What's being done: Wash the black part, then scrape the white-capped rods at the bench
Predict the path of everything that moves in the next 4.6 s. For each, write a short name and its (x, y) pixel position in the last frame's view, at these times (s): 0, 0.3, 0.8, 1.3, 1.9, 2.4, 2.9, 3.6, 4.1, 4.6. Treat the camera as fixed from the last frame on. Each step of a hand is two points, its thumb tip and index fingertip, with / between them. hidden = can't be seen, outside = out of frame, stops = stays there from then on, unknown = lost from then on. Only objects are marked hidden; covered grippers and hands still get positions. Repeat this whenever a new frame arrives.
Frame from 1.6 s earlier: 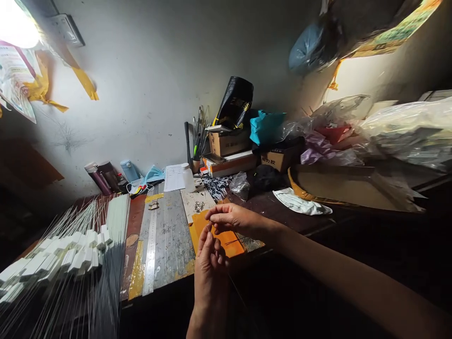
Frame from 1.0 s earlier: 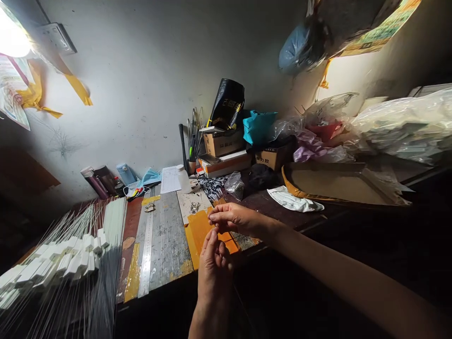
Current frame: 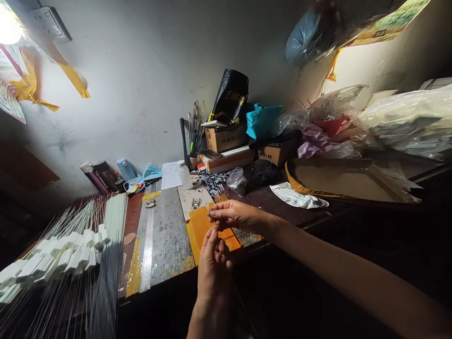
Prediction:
thin rod with white foam block: (240, 299) (242, 307) (248, 331) (252, 319) (256, 282) (313, 322) (282, 273) (204, 309) (193, 313) (184, 315)
flat dark scraper blade: hidden hidden hidden hidden hidden (231, 215) (231, 215) (231, 215) (231, 215) (223, 211)
left hand: (216, 226)/(216, 226) (216, 227)/(215, 227) (218, 229)/(215, 228) (221, 228)/(219, 228) (209, 226)/(224, 224) (288, 299)/(289, 288) (276, 259)/(273, 253) (206, 300)/(204, 288) unknown
right hand: (209, 215)/(209, 217) (208, 216)/(209, 220) (207, 218)/(210, 221) (209, 219)/(214, 219) (217, 218)/(221, 219) (251, 142)/(264, 144) (270, 162)/(272, 165) (255, 217)/(251, 219) (250, 212)/(247, 214) (233, 210)/(230, 211)

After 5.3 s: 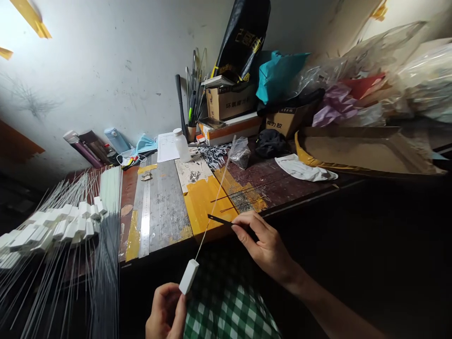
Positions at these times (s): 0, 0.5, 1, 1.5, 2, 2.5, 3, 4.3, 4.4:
thin rod with white foam block: (189, 277) (190, 280) (191, 284) (192, 281) (194, 281) (193, 281) (189, 282) (186, 276) (184, 260)
flat dark scraper blade: (221, 220) (216, 220) (212, 228) (207, 245) (202, 248) (198, 249) (193, 250) (183, 247) (181, 235)
right hand: (237, 228)/(234, 226) (231, 229)/(228, 228) (227, 236)/(224, 235) (221, 249)/(217, 251) (218, 253)/(214, 255) (215, 252)/(211, 255) (211, 256)/(207, 256) (204, 250)/(200, 249) (204, 240)/(199, 237)

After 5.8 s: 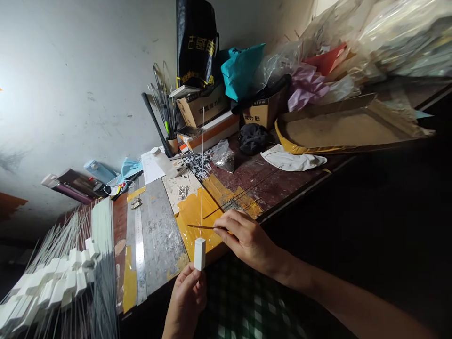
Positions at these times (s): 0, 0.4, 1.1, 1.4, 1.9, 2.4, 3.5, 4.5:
thin rod with white foam block: (200, 254) (200, 255) (200, 253) (200, 256) (200, 258) (198, 260) (187, 265) (175, 282)
flat dark scraper blade: (202, 227) (204, 231) (207, 232) (207, 234) (206, 240) (203, 242) (223, 202) (214, 200)
left hand: (200, 266)/(199, 271) (200, 264)/(200, 271) (200, 265)/(199, 266) (198, 267)/(197, 269) (198, 271)/(198, 272) (195, 273)/(196, 275) (185, 281)/(187, 283) (170, 290)/(178, 281)
right hand: (217, 229)/(214, 230) (219, 232)/(215, 233) (223, 234)/(220, 236) (223, 236)/(220, 238) (221, 242)/(219, 245) (219, 243)/(216, 245) (234, 198)/(227, 201) (241, 211)/(236, 215)

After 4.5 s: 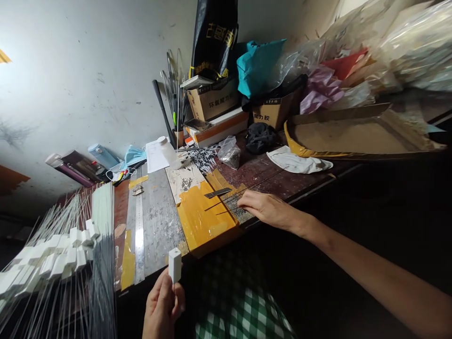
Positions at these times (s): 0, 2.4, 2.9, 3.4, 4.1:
thin rod with white foam block: (174, 266) hidden hidden outside (138, 303)
right hand: (243, 206)/(237, 209) outside/(157, 331) outside (147, 281)/(156, 297) (144, 262)/(139, 263)

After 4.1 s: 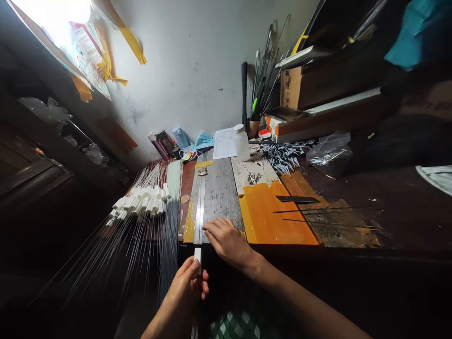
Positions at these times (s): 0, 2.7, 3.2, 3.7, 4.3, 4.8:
thin rod with white foam block: hidden hidden (166, 201) (190, 240) (309, 288) (317, 277)
right hand: (207, 232)/(203, 231) (168, 235)/(173, 234) (164, 206)/(170, 203) (212, 277)/(213, 281) outside outside/(365, 332)

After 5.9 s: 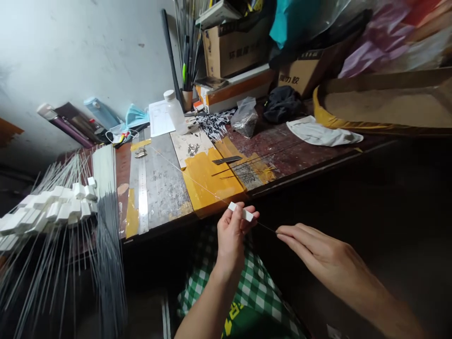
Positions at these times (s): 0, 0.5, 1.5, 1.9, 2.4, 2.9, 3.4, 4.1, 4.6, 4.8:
right hand: (284, 238)/(275, 234) (278, 232)/(268, 232) (278, 236)/(268, 236) (300, 258)/(286, 250) (276, 234)/(262, 230) (272, 230)/(264, 235) (263, 230)/(258, 231) (267, 231)/(261, 233) (264, 233)/(257, 233) (271, 241)/(261, 242)

